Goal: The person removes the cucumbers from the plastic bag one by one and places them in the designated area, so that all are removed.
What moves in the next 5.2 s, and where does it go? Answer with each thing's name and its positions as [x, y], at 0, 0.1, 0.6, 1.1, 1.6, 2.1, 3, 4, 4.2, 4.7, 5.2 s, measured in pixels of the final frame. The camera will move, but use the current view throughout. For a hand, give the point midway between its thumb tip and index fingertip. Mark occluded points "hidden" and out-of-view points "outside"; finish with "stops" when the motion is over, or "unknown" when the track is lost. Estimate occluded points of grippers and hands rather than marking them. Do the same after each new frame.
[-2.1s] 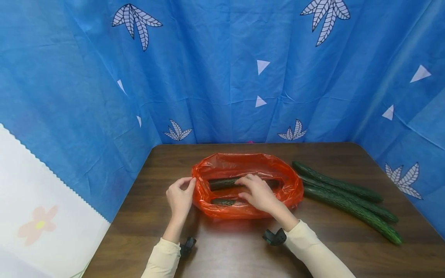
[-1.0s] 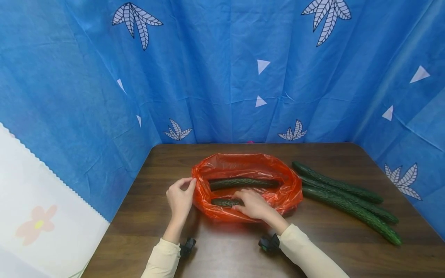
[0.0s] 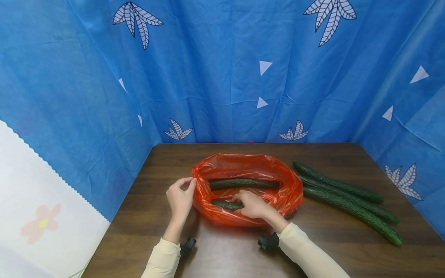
dark green cucumber: [246, 208] [246, 208] [248, 206] [250, 204] [251, 202] [251, 200] [259, 191] [259, 208] [260, 207] [261, 197] [258, 190]
right hand: [233, 209] [233, 209] [235, 207] [240, 203] [239, 201] [243, 200] [252, 191] [252, 209] [251, 208] [252, 197] [250, 190]

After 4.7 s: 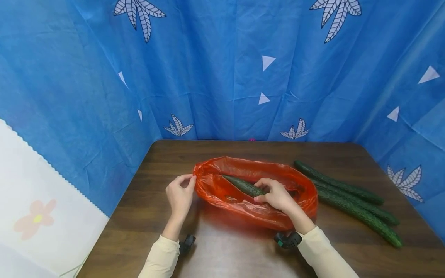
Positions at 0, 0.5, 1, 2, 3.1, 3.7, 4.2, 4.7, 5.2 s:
red plastic bag: [256, 192] [255, 186] [255, 182] [254, 188] stops
dark green cucumber: [264, 195] [261, 187] [262, 181] [263, 191] [262, 193] [265, 198] [267, 191] [264, 181] [275, 156]
right hand: [254, 195] [253, 188] [255, 181] [255, 192] [255, 193] [257, 199] [260, 190] [256, 180] [270, 154]

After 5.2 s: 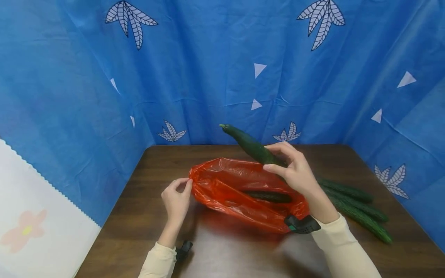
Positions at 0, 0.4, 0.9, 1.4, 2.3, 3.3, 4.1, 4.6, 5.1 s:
dark green cucumber: [270, 159] [304, 143] [318, 142] [330, 153] [338, 172] [336, 176] stops
right hand: [264, 158] [299, 142] [313, 142] [322, 151] [324, 170] [327, 145] [250, 183] [239, 195] [238, 195]

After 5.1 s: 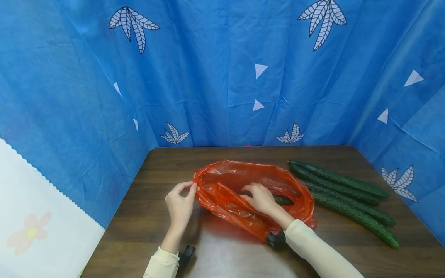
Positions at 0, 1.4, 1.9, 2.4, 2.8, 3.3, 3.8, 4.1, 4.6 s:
red plastic bag: [254, 199] [256, 200] [255, 198] [253, 195] [253, 195] [252, 196] [245, 194] [240, 193] [234, 192]
dark green cucumber: [265, 198] [267, 192] [266, 186] [267, 182] [264, 181] [256, 165] [274, 140] [295, 140] [322, 164]
left hand: [193, 185] [193, 185] [191, 184] [189, 183] [190, 184] [190, 183] [182, 183] [176, 184] [171, 184]
right hand: [240, 197] [247, 190] [257, 186] [262, 182] [259, 181] [251, 165] [272, 140] [292, 140] [317, 163]

